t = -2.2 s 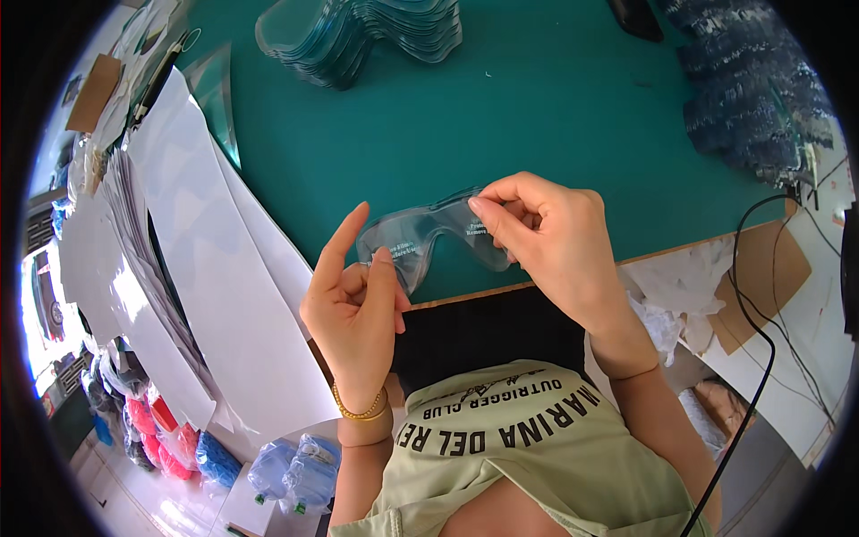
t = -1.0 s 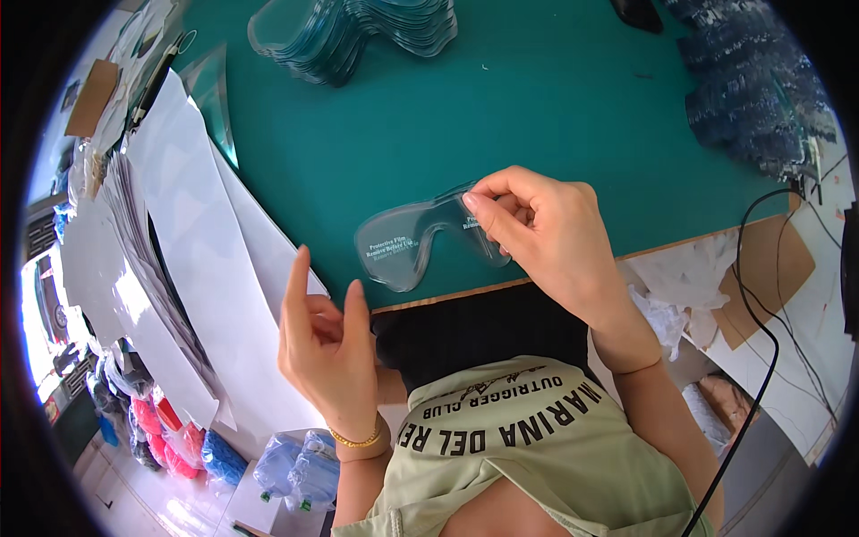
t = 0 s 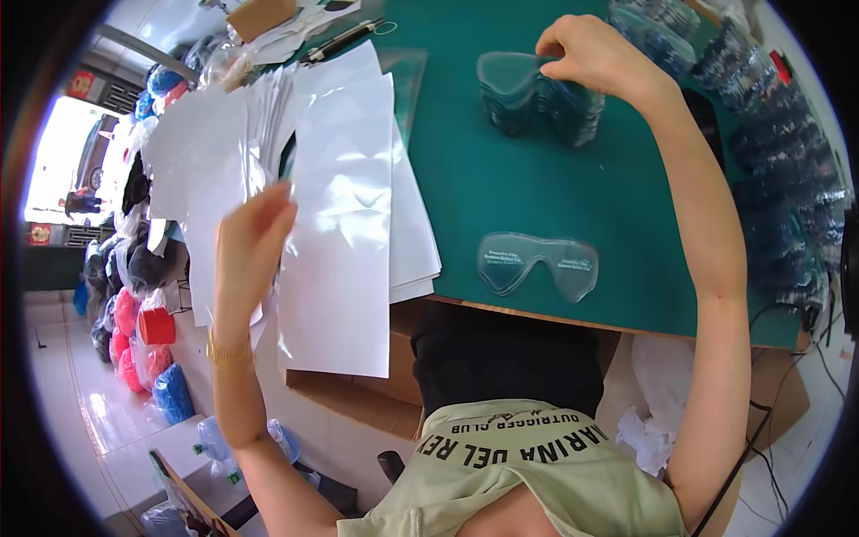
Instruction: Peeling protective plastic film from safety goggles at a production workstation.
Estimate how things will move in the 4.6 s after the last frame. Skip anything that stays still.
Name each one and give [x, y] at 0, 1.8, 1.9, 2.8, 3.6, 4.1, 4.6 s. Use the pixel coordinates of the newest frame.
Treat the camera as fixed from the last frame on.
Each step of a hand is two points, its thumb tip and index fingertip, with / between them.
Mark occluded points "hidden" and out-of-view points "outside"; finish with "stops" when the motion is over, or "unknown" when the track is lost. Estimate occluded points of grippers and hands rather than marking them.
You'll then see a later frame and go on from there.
clear printed protective film: hidden [513, 176] [536, 187] [546, 277] [539, 251] stops
clear goggle lens: [534, 71] [534, 249] [534, 249] [534, 249] hidden hidden hidden
glossy white backing sheet: [338, 228] [379, 242] [376, 241] [353, 219] stops
left hand: [294, 216]/[293, 193] [336, 289]/[340, 271] [332, 286]/[335, 268] [461, 285]/[497, 261] [490, 249]/[492, 240] [494, 248]/[487, 223] unknown
right hand: [553, 66]/[552, 51] [589, 179]/[567, 151] [641, 169]/[616, 133] [560, 313]/[566, 242] [578, 244]/[581, 251] [570, 243]/[576, 247] [570, 245]/[576, 247]

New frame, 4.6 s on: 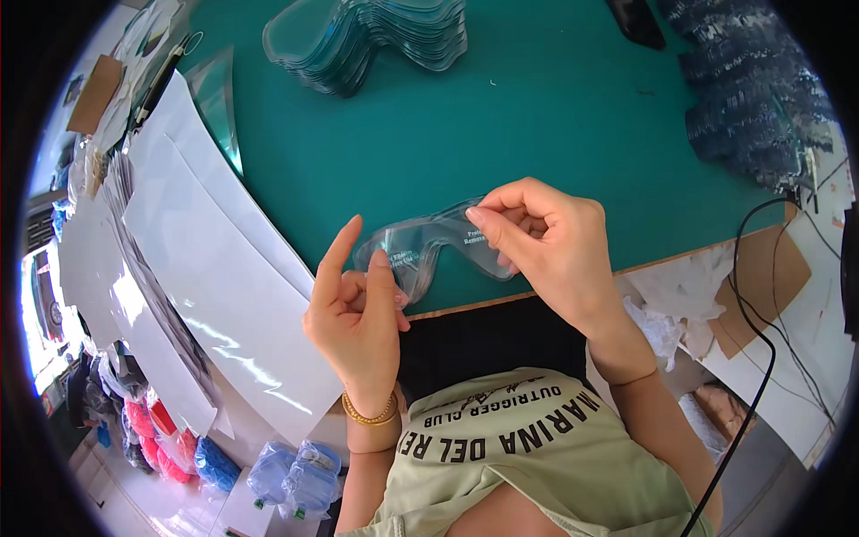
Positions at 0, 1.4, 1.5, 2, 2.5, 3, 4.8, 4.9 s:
clear printed protective film: [438, 235] [441, 233] [445, 231] [425, 259] [425, 259] hidden hidden hidden
clear printed protective film: hidden hidden hidden hidden hidden hidden [569, 5] [607, 12]
clear goggle lens: hidden hidden hidden [364, 1] [411, 95] [407, 198] [435, 239] [435, 239]
glossy white backing sheet: [224, 282] [224, 282] [224, 282] [224, 282] [259, 254] [227, 296] [232, 270] [226, 265]
right hand: [475, 215]/[486, 210] [508, 202]/[507, 180] [530, 135]/[527, 118] outside [447, 103]/[434, 60] [322, 261]/[303, 234] outside/[676, 9] [721, 12]/[714, 44]

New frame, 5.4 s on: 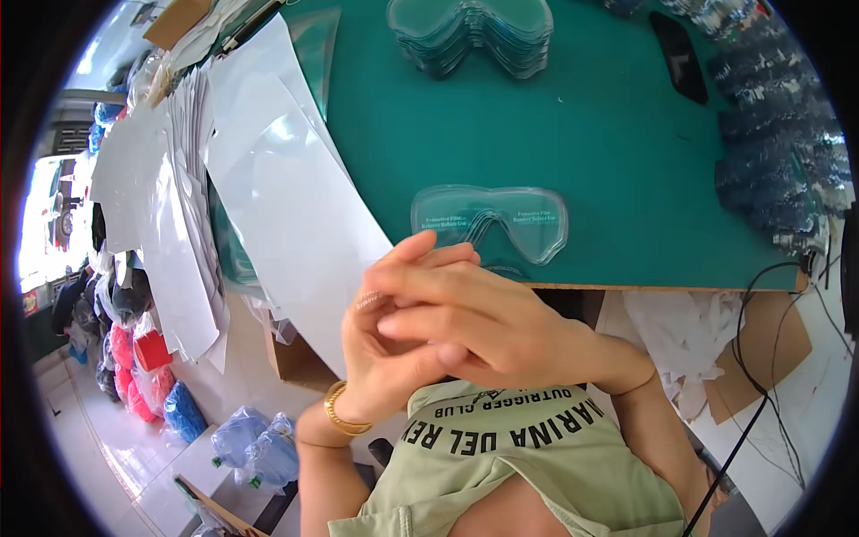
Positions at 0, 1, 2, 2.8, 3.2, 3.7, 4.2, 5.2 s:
clear printed protective film: [436, 279] [486, 217] [485, 216] [484, 217] [490, 219] [468, 223] [488, 219] [488, 216]
left hand: [459, 346]/[434, 233] [428, 222]/[432, 203] [431, 214]/[421, 176] [436, 215]/[420, 177] [437, 209]/[420, 173] [411, 211]/[395, 180] [418, 274]/[395, 214] [434, 269]/[416, 181]
right hand: [425, 355]/[390, 326] [537, 207]/[534, 201] [531, 205]/[528, 199] [529, 208]/[526, 200] [607, 191]/[603, 173] [486, 257]/[470, 231] [537, 260]/[535, 188] [546, 259]/[550, 185]

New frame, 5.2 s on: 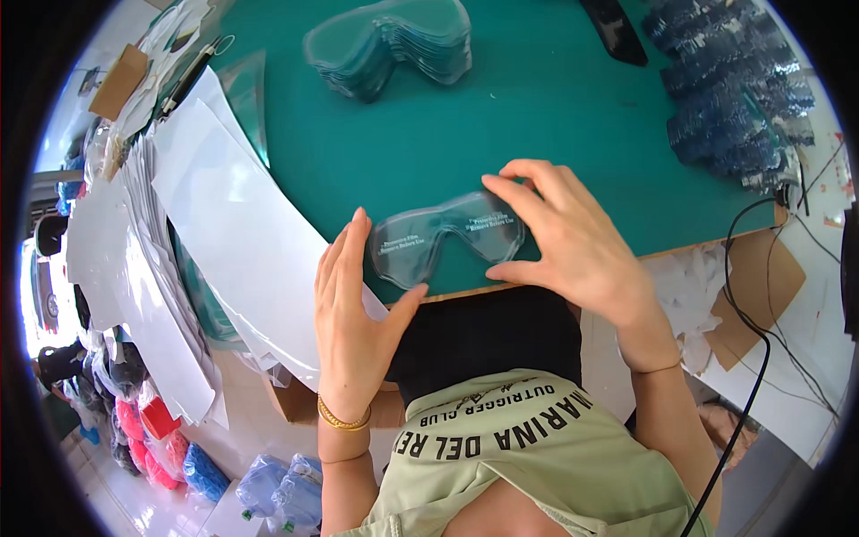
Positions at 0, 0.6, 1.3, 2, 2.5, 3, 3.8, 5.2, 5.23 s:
clear printed protective film: hidden hidden hidden hidden hidden hidden [215, 277] [426, 260] [428, 259]
clear goggle lens: hidden [380, 32] [434, 233] stops
glossy white backing sheet: [255, 228] [272, 239] [300, 269] [293, 242] [295, 245] [298, 260] [289, 261] hidden hidden
left hand: [404, 292]/[367, 213] [304, 374]/[299, 351] [294, 393]/[287, 354] [219, 288]/[220, 265] [230, 299]/[219, 315] [246, 311]/[224, 329] [222, 327]/[223, 323] [341, 294]/[354, 270] [341, 294]/[354, 274]
right hand: [512, 261]/[501, 188] [400, 18]/[401, 8] [470, 234]/[456, 207] [355, 298]/[297, 275] [217, 287]/[218, 265] [229, 305]/[229, 275] [229, 251]/[221, 241] [470, 301]/[451, 152] [473, 301]/[448, 174]

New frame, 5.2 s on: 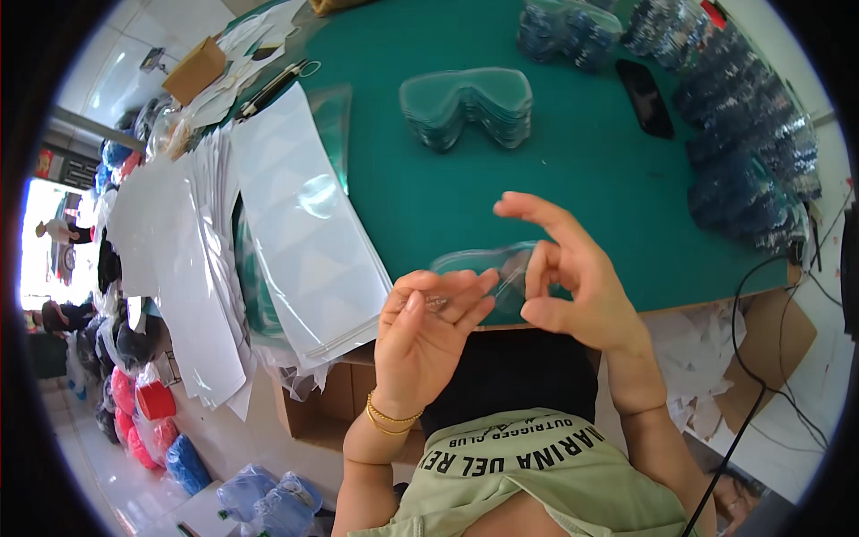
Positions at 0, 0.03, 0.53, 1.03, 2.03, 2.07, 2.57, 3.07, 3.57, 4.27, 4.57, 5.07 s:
clear printed protective film: [486, 282] [487, 282] [497, 265] [496, 266] [493, 264] [493, 264] [491, 268] [494, 264] [498, 266] [488, 274] [488, 274] hidden
clear goggle lens: hidden hidden hidden hidden hidden hidden hidden hidden hidden [462, 85] [491, 250] [498, 265]
glossy white backing sheet: [306, 226] [306, 226] [306, 226] [306, 226] [306, 226] [306, 226] [306, 226] [306, 226] [306, 226] [316, 227] [312, 244] [331, 254]
left hand: [409, 301]/[428, 280] [409, 301]/[428, 283] [428, 273]/[439, 255] [449, 275]/[444, 252] [451, 272]/[436, 243] [451, 272]/[436, 241] [437, 293]/[408, 249] [479, 300]/[478, 266] [522, 326]/[530, 280] [303, 345]/[294, 348] [296, 356]/[302, 359] [346, 368]/[354, 369]
right hand: [518, 318]/[512, 202] [519, 319]/[507, 219] [550, 249]/[542, 254] [536, 253]/[535, 251] [531, 260]/[531, 253] [531, 261]/[531, 253] [531, 264]/[531, 253] [534, 263]/[532, 251] [555, 180]/[553, 168] [484, 84]/[485, 66] [516, 245]/[509, 217] [374, 365]/[374, 351]

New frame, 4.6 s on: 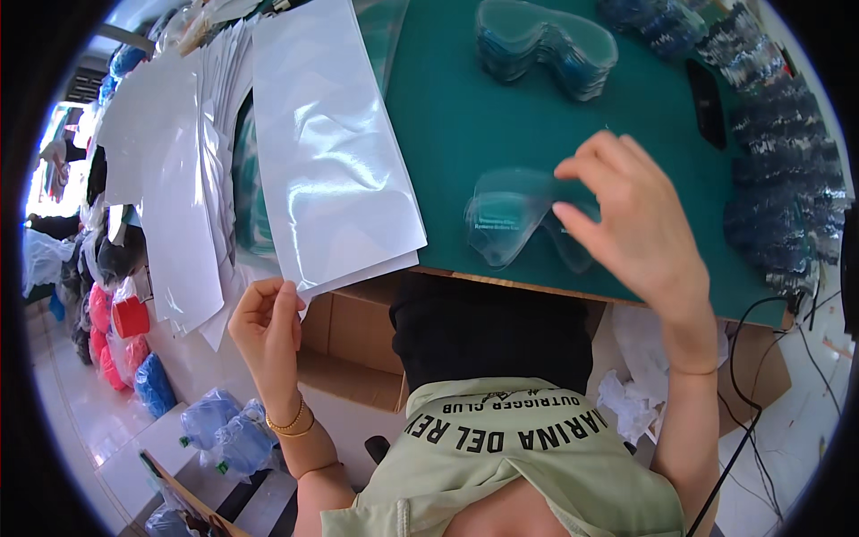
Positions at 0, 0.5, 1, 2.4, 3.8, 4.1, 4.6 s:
clear printed protective film: hidden hidden hidden [499, 247] [544, 222] stops
clear goggle lens: [544, 201] [544, 220] [544, 220] [544, 220] hidden hidden hidden
glossy white backing sheet: [329, 154] [347, 170] [338, 168] [330, 157] stops
left hand: [288, 283]/[294, 286] [345, 304]/[353, 306] [347, 308]/[348, 314] [528, 291]/[517, 193] [486, 215]/[484, 189] [493, 215]/[483, 181] [493, 213]/[480, 177]
right hand: [576, 203]/[577, 171] [384, 306]/[386, 289] [356, 310]/[368, 294] [538, 328]/[538, 264] [589, 219]/[589, 218] stops

